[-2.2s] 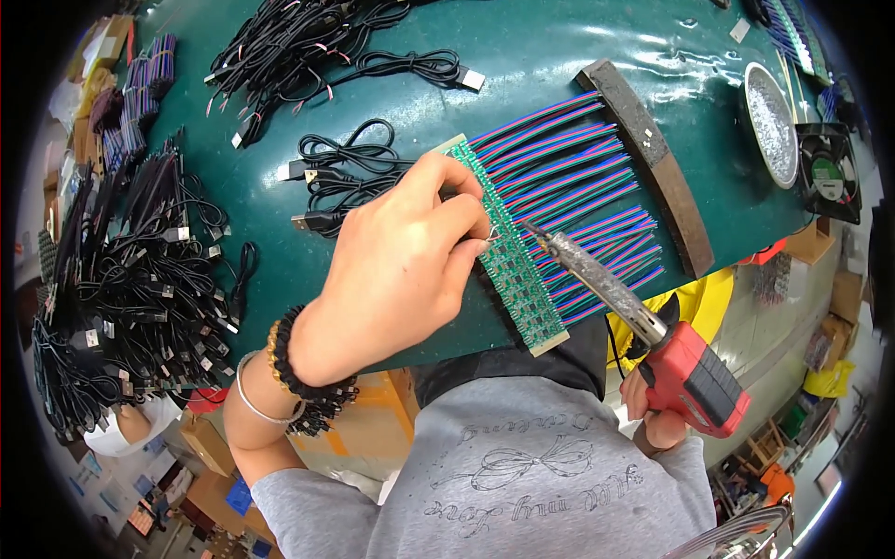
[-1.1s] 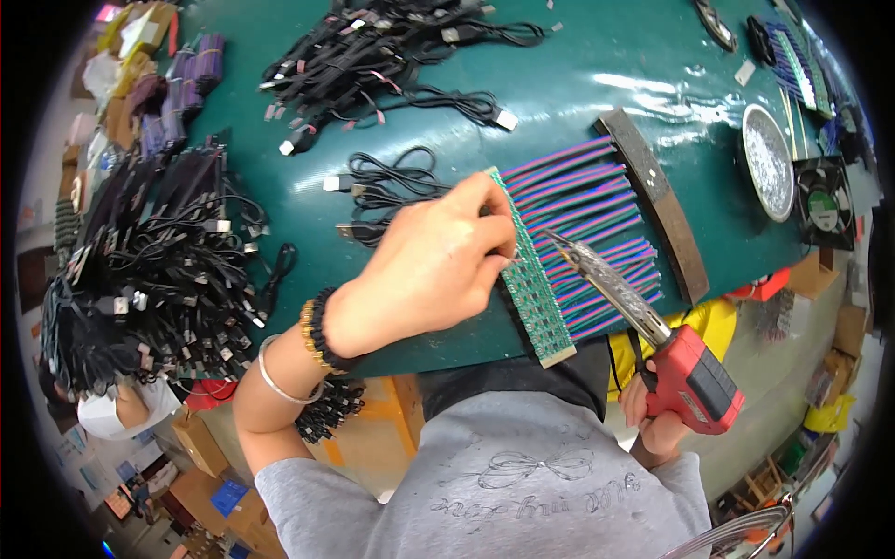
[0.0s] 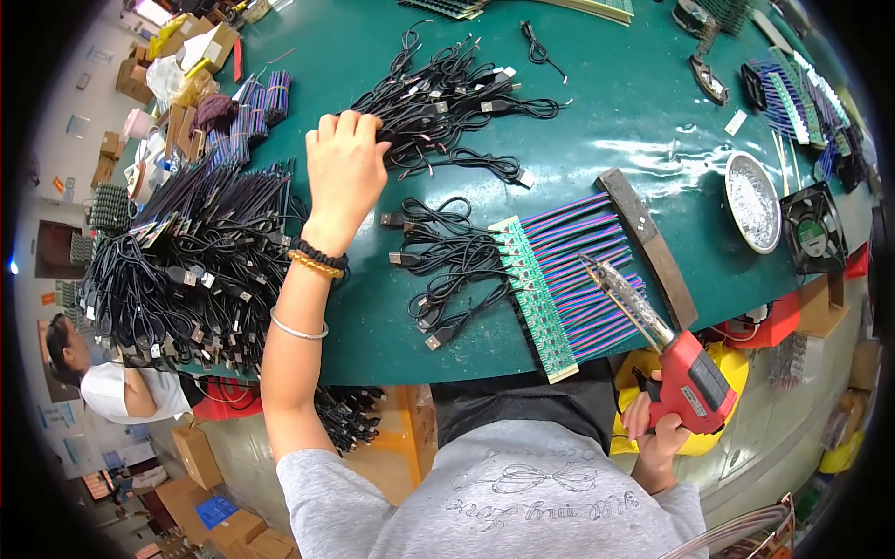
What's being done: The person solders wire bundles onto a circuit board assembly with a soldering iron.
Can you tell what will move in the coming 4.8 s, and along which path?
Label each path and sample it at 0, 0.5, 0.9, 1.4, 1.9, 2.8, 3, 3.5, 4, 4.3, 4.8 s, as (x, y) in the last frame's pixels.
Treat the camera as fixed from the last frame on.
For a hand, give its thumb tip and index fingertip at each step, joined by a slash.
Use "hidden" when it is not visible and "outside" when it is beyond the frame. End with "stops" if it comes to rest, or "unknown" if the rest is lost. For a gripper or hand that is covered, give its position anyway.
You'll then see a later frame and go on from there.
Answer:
red soldering gun: (682, 359) (681, 355) (686, 355) (683, 339) (617, 313) (695, 386) (673, 412) (664, 413) (669, 410) (667, 401) (674, 392)
black USB cable: (375, 126) (383, 149) (442, 210) (470, 266) (445, 289) hidden hidden hidden hidden hidden (423, 293)
left hand: (380, 144)/(377, 124) (358, 169)/(368, 156) (420, 245)/(446, 230) (499, 307)/(503, 293) (536, 383)/(546, 371) (513, 300)/(509, 293) (515, 300)/(510, 294) (515, 300)/(510, 294) (516, 299)/(510, 293) (516, 299)/(510, 292) (527, 302)/(517, 298)
right hand: (675, 422)/(654, 365) (670, 420)/(648, 360) (669, 420)/(652, 361) (617, 395)/(645, 340) (554, 395)/(558, 378) (664, 477)/(653, 382) (648, 474)/(636, 447) (632, 451)/(636, 443) (638, 451)/(636, 457) (639, 443)/(636, 440) (669, 456)/(641, 438)

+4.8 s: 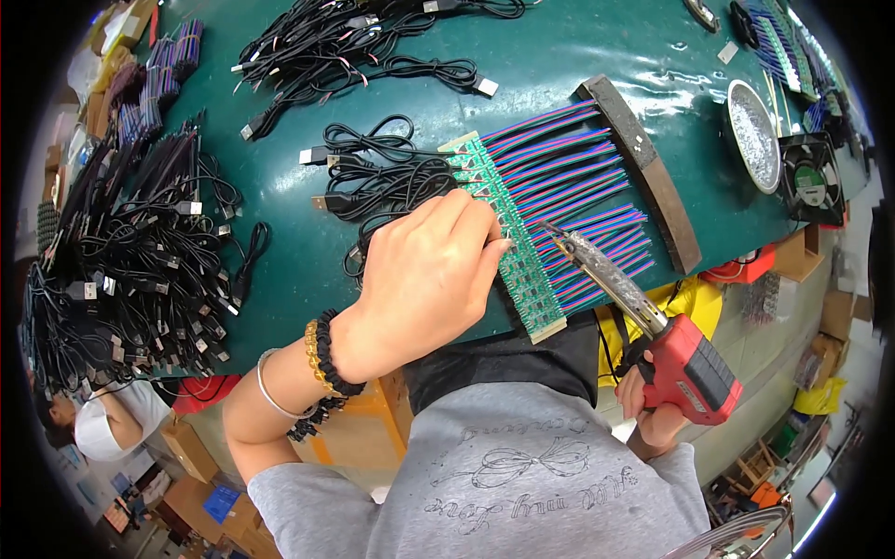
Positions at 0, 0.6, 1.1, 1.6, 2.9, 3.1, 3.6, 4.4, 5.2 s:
red soldering gun: (677, 347) (659, 354) (668, 346) (700, 314) (667, 288) (623, 255) (622, 250) (627, 260) (673, 376)
black USB cable: (364, 245) (362, 244) (362, 249) (427, 143) (428, 155) stops
black USB cable: hidden hidden hidden hidden (423, 271) (411, 301) (406, 319) (402, 315) (359, 239)
left hand: (496, 244)/(483, 241) (490, 242)/(480, 240) (493, 239)/(482, 238) (452, 199)/(439, 183) (500, 307)/(501, 300) (526, 351)/(528, 346) (519, 351)/(525, 354) (520, 347)/(527, 344) (482, 257)/(486, 248)
right hand: (676, 423)/(640, 398) (633, 406)/(633, 387) (644, 405)/(631, 371) (696, 397)/(662, 315) (607, 359)/(616, 308) (559, 345)/(553, 324) (555, 350)/(554, 338) (559, 361)/(556, 342) (648, 448)/(646, 427)

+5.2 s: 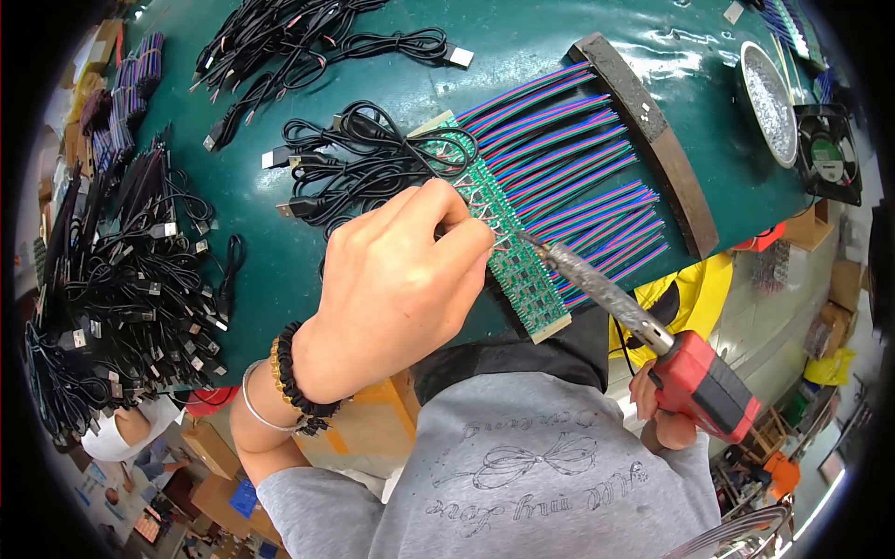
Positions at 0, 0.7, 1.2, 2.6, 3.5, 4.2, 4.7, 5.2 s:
red soldering gun: (687, 363) (685, 355) (679, 359) (700, 310) (632, 257) (644, 278) (635, 279) (733, 350)
black USB cable: (336, 240) (330, 265) (341, 257) (396, 255) stops
black USB cable: hidden hidden hidden (281, 76) (429, 348) (440, 347) (435, 345) (359, 321)
left hand: (472, 250)/(475, 241) (473, 248)/(475, 241) (478, 252)/(476, 248) (255, 97)/(243, 98) (532, 352)/(535, 355) (539, 351)/(532, 349) (538, 354)/(536, 356) (499, 263)/(481, 275)
right hand: (660, 440)/(658, 417) (661, 435)/(645, 399) (650, 411)/(650, 397) (701, 395)/(666, 307) (563, 353)/(560, 333) (553, 354)/(556, 339) (561, 353)/(561, 338) (705, 457)/(681, 401)

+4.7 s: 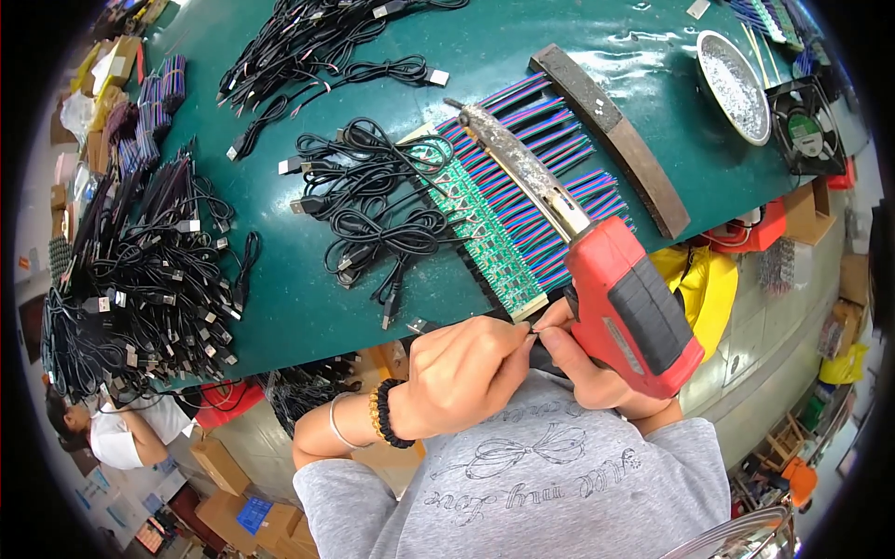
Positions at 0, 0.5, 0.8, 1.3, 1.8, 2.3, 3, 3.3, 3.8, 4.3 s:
red soldering gun: (608, 261) (718, 326) (683, 356) (665, 355) (682, 344) (692, 340) (667, 354) (664, 355) (669, 353) (670, 350)
black USB cable: (425, 327) (355, 299) (349, 288) (347, 274) (345, 279) (348, 280) (342, 250) stops
left hand: (521, 336)/(515, 333) (479, 251)/(463, 261) (480, 245)/(457, 261) (477, 247)/(456, 259) (479, 248)/(460, 256) (483, 256)/(468, 255) (471, 250)/(468, 244) stops
right hand: (544, 336)/(542, 320) (703, 442)/(666, 377) (646, 422)/(646, 409) (649, 405)/(642, 406) (682, 436)/(643, 347) (687, 431)/(649, 339) (642, 409)/(637, 405) (643, 403)/(637, 398) stops

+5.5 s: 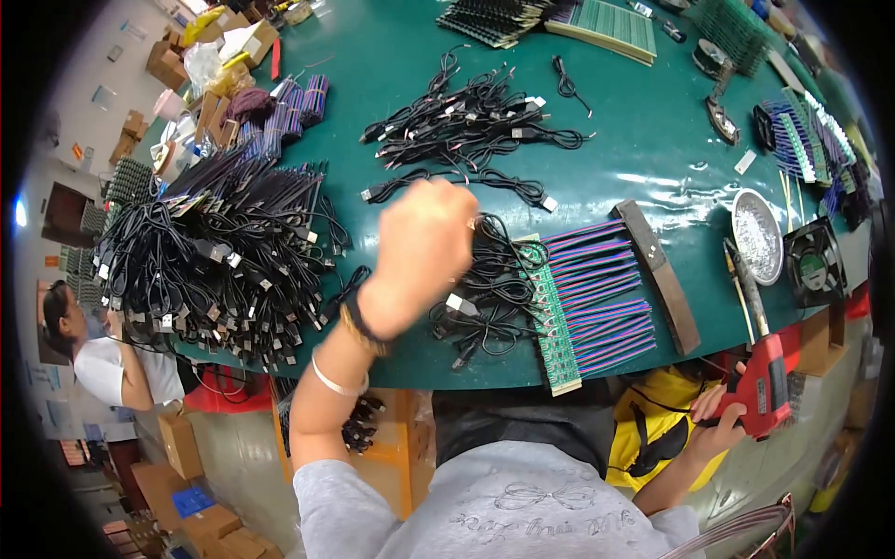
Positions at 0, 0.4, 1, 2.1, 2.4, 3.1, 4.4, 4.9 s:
red soldering gun: (764, 363) (735, 364) (703, 367) (637, 338) (702, 391) (660, 454) (679, 457) (674, 471)
black USB cable: hidden (449, 132) (386, 144) (459, 372) (435, 326) (434, 326) hidden (458, 363)
left hand: (467, 216)/(470, 209) (449, 151)/(450, 145) (345, 72)/(345, 66) (551, 400)/(560, 392) (536, 346)/(532, 340) (536, 344)/(532, 336) (524, 331)/(542, 337) (537, 337)/(544, 337)
right hand: (743, 405)/(743, 361) (712, 408)/(714, 363) (681, 417)/(683, 364) (572, 404)/(587, 364) (650, 445)/(662, 389) (634, 500)/(640, 482) (655, 506)/(641, 494) (635, 527)/(644, 515)

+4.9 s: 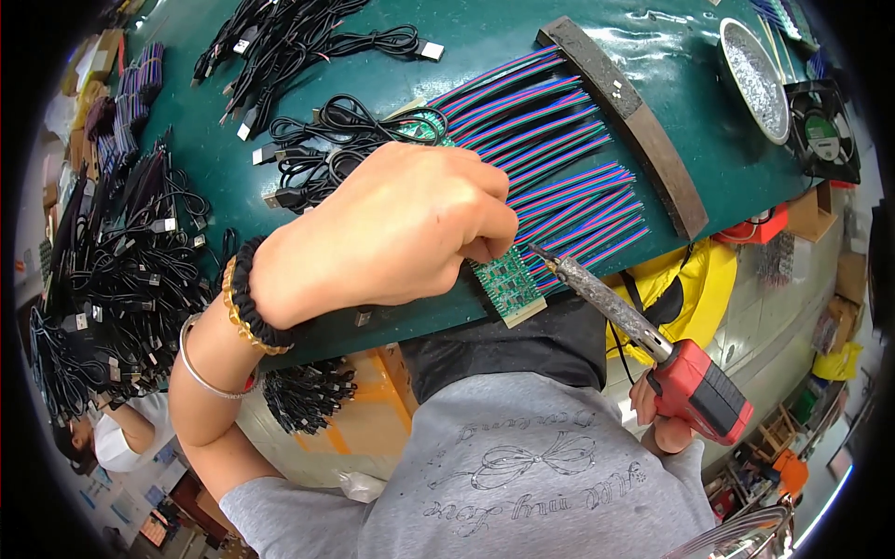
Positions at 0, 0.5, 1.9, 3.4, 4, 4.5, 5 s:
red soldering gun: (685, 370) (670, 373) (669, 373) (674, 371) (728, 302) hidden hidden
left hand: (467, 245)/(476, 245) (466, 241)/(474, 239) (463, 245)/(470, 247) (454, 244)/(475, 244) (547, 335)/(533, 312) (648, 473)/(623, 434) (639, 488)/(604, 437)
right hand: (651, 439)/(658, 426) (650, 419)/(640, 411) (650, 419)/(639, 403) (647, 409)/(644, 410) (725, 370)/(691, 296) unknown

